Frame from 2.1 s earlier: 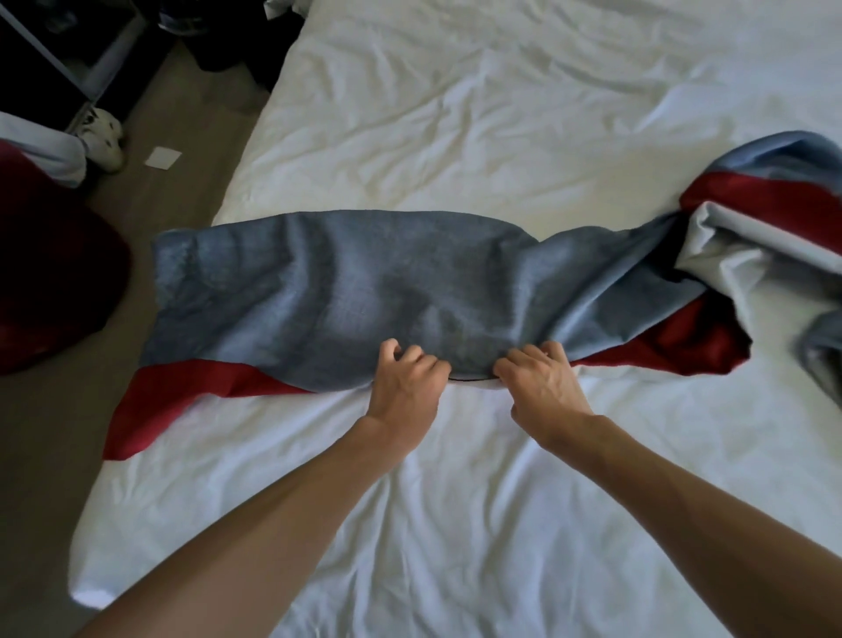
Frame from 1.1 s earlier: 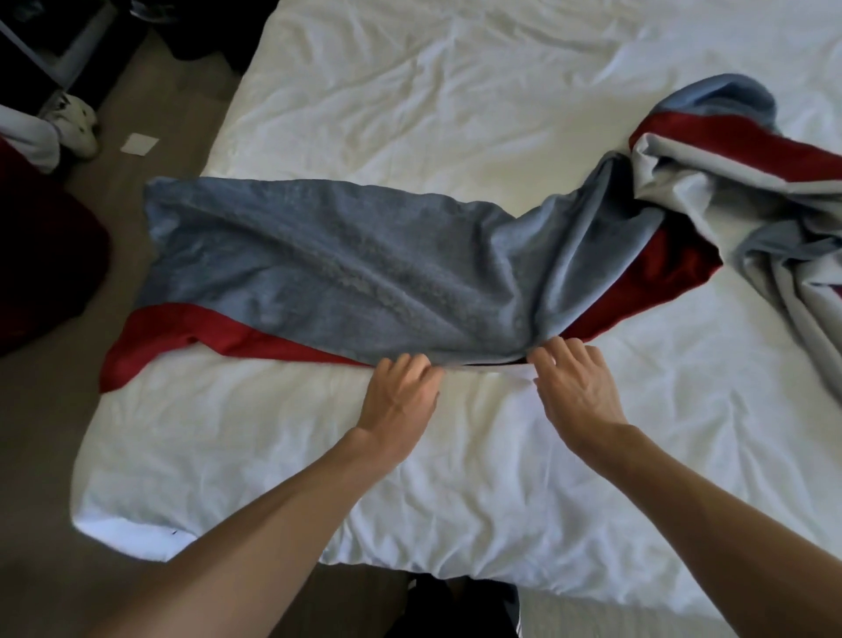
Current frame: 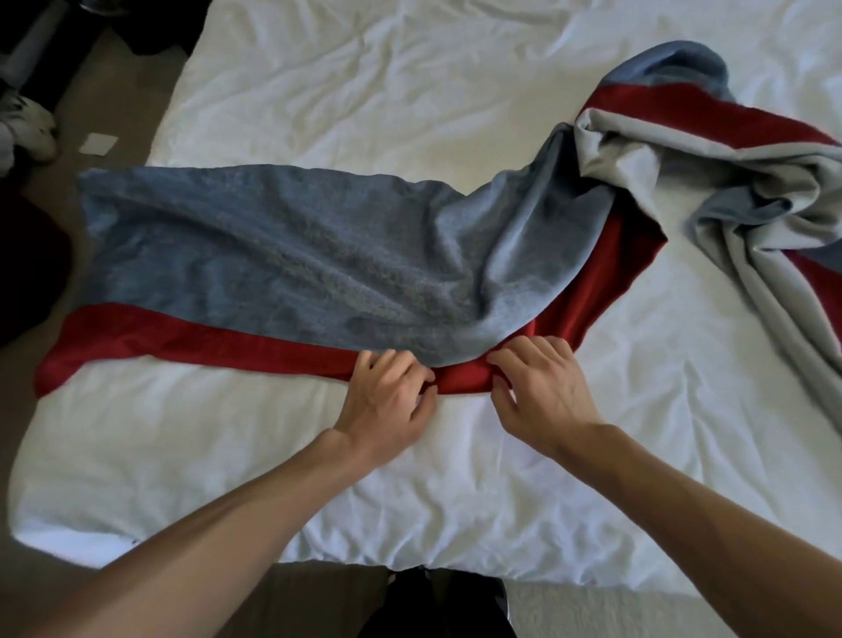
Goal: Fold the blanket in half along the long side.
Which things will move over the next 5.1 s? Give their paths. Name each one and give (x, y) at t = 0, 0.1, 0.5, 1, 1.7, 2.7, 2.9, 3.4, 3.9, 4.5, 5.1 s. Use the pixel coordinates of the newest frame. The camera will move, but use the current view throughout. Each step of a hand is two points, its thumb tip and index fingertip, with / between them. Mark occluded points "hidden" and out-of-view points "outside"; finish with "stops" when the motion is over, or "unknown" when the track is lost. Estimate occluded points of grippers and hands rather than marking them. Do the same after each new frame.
blue-gray blanket with red stripe: (513, 257) (503, 250) (447, 256) (447, 256) (447, 256) (327, 341) (324, 343) (318, 334) (311, 299) (309, 305) (305, 307)
left hand: (432, 385)/(426, 383) (412, 367)/(409, 370) (220, 348)/(223, 352) (63, 376)/(61, 371) (102, 254)/(82, 227) (161, 191)/(155, 188) (155, 191)/(143, 204) (164, 194)/(174, 184) (174, 132)/(150, 113) (162, 151)/(140, 138) (145, 161)/(158, 152)
right hand: (508, 380)/(500, 369) (489, 362)/(480, 352) (345, 334)/(338, 324) (176, 327)/(182, 314) (192, 200)/(202, 184) (201, 171)/(214, 179) (198, 197)/(214, 197) (201, 165)/(177, 153) (222, 112)/(215, 99) (216, 127)/(230, 126) (210, 126)/(230, 139)

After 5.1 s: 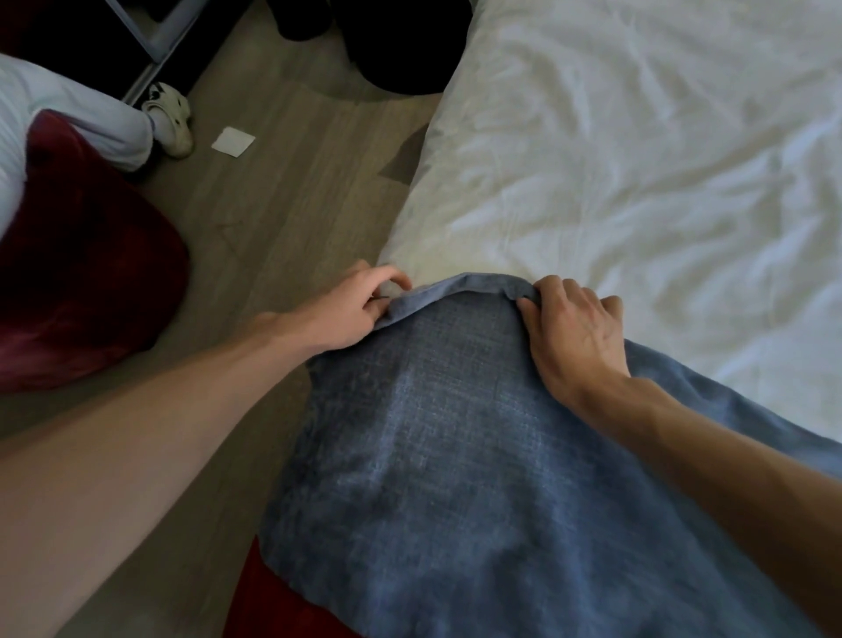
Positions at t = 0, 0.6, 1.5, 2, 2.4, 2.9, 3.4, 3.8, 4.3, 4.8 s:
blue-gray blanket with red stripe: (500, 474) (501, 476) (512, 474) (595, 444) (595, 444) (624, 467) (640, 432) (643, 474) (646, 497) (652, 354)
left hand: (383, 299)/(408, 291) (373, 294)/(366, 296) (446, 337)/(426, 275) (415, 434)/(396, 367) outside/(391, 558) outside outside outside outside outside
right hand: (526, 291)/(538, 305) (530, 300)/(540, 305) (478, 360)/(495, 293) (459, 510)/(467, 422) outside/(481, 632) outside outside outside outside outside

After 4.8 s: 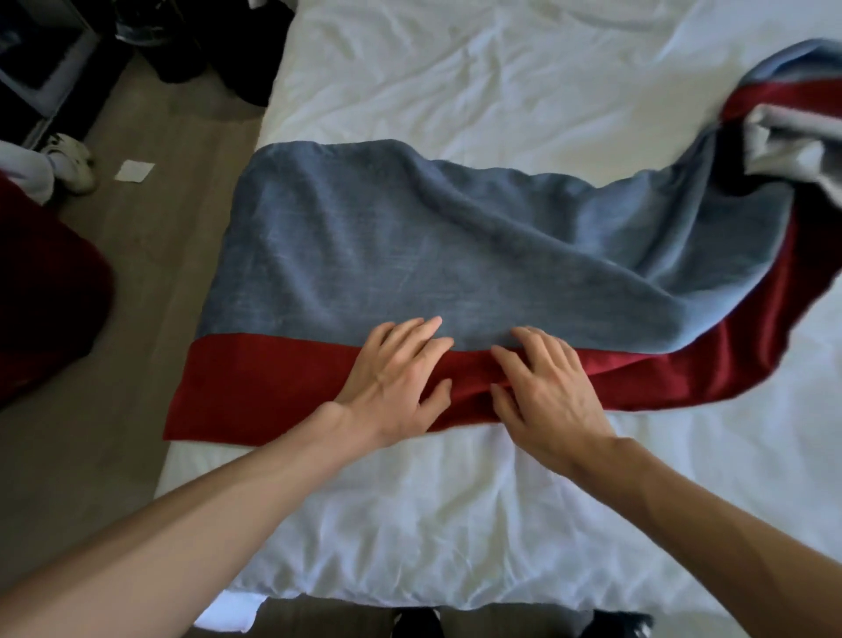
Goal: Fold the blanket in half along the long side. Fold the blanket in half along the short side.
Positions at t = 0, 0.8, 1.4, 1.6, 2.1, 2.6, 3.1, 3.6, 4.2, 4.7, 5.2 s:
blue-gray blanket with red stripe: (526, 270) (526, 270) (814, 234) (825, 208) (825, 208) outside outside outside outside outside outside
left hand: (444, 382)/(437, 346) (746, 365)/(728, 342) (810, 336)/(790, 326) outside outside outside outside outside outside outside outside
right hand: (503, 389)/(506, 356) (838, 383)/(795, 327) outside outside outside outside outside outside outside outside outside

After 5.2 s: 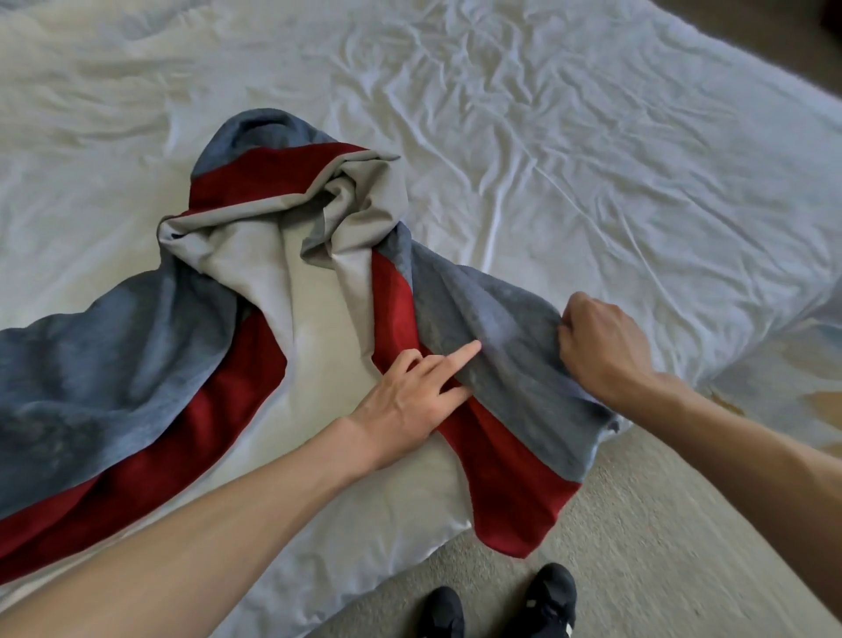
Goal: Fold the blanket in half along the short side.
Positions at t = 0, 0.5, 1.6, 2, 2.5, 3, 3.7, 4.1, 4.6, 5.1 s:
blue-gray blanket with red stripe: (263, 257) (408, 218) (693, 136) (755, 117) (725, 96) (714, 77) (682, 103) (631, 124) (322, 297) (322, 297)
left hand: (430, 391)/(456, 395) (600, 321)/(604, 330) (822, 172)/outside outside outside outside outside (835, 47)/(792, 38) (659, 104)/(617, 84) (500, 185)/(466, 164)
right hand: (576, 318)/(575, 328) (725, 226)/(719, 228) outside outside outside outside (797, 11)/(788, 15) (791, 11)/(777, 13) (688, 59)/(664, 43) (524, 145)/(499, 119)

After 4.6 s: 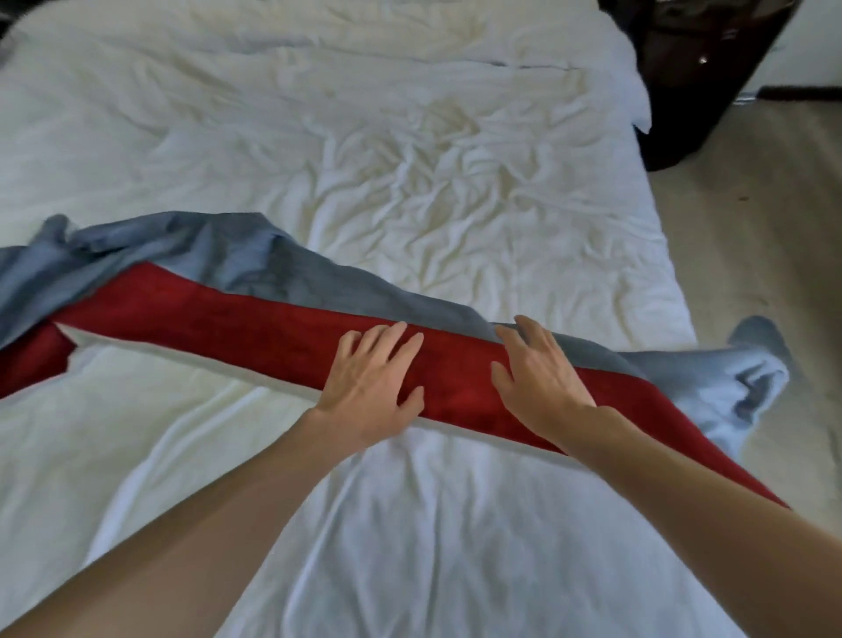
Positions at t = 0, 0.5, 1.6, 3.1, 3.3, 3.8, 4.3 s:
blue-gray blanket with red stripe: (316, 316) (316, 316) (114, 279) (109, 379) (111, 394) (95, 413) (135, 389)
left hand: (419, 391)/(413, 339) (208, 369)/(218, 327) (98, 348)/(115, 318) (90, 505)/(86, 507) (91, 530)/(77, 535) (83, 513)/(92, 499) (114, 385)/(122, 350)
right hand: (497, 361)/(500, 325) (263, 345)/(275, 304) (166, 373)/(149, 357) (184, 533)/(176, 513) (182, 564)/(170, 546) (148, 535)/(153, 526) (171, 414)/(183, 392)

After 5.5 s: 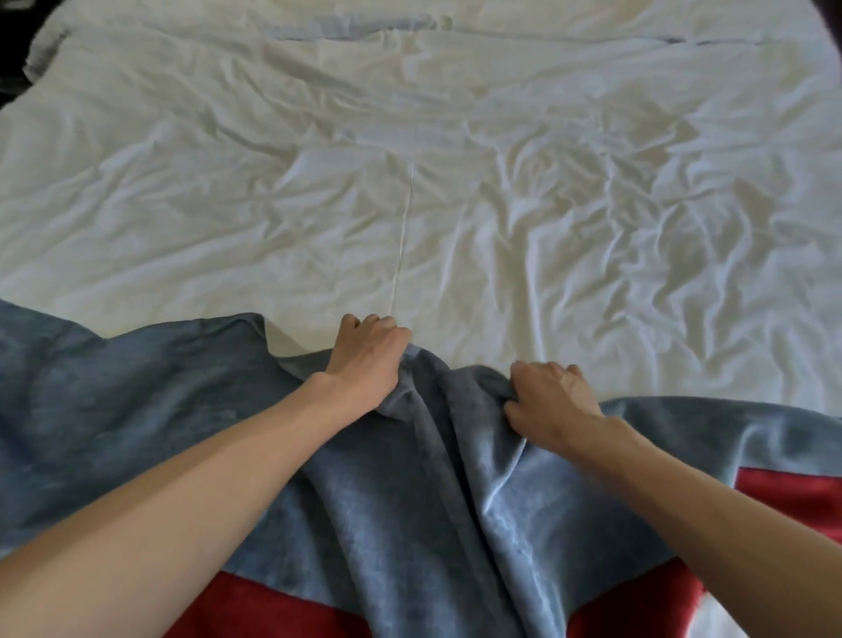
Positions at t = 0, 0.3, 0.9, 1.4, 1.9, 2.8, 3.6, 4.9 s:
blue-gray blanket with red stripe: (414, 480) (449, 461) (459, 464) (460, 483) (524, 493) (637, 547) outside (754, 603)
left hand: (394, 350)/(401, 353) (446, 314)/(457, 304) (489, 370)/(481, 323) (510, 400)/(505, 347) (695, 547)/(703, 503) outside/(764, 624) outside (824, 500)/(803, 490)
right hand: (517, 394)/(521, 393) (608, 357)/(610, 352) (642, 364)/(640, 344) (622, 364)/(639, 341) (790, 539)/(771, 493) outside outside outside

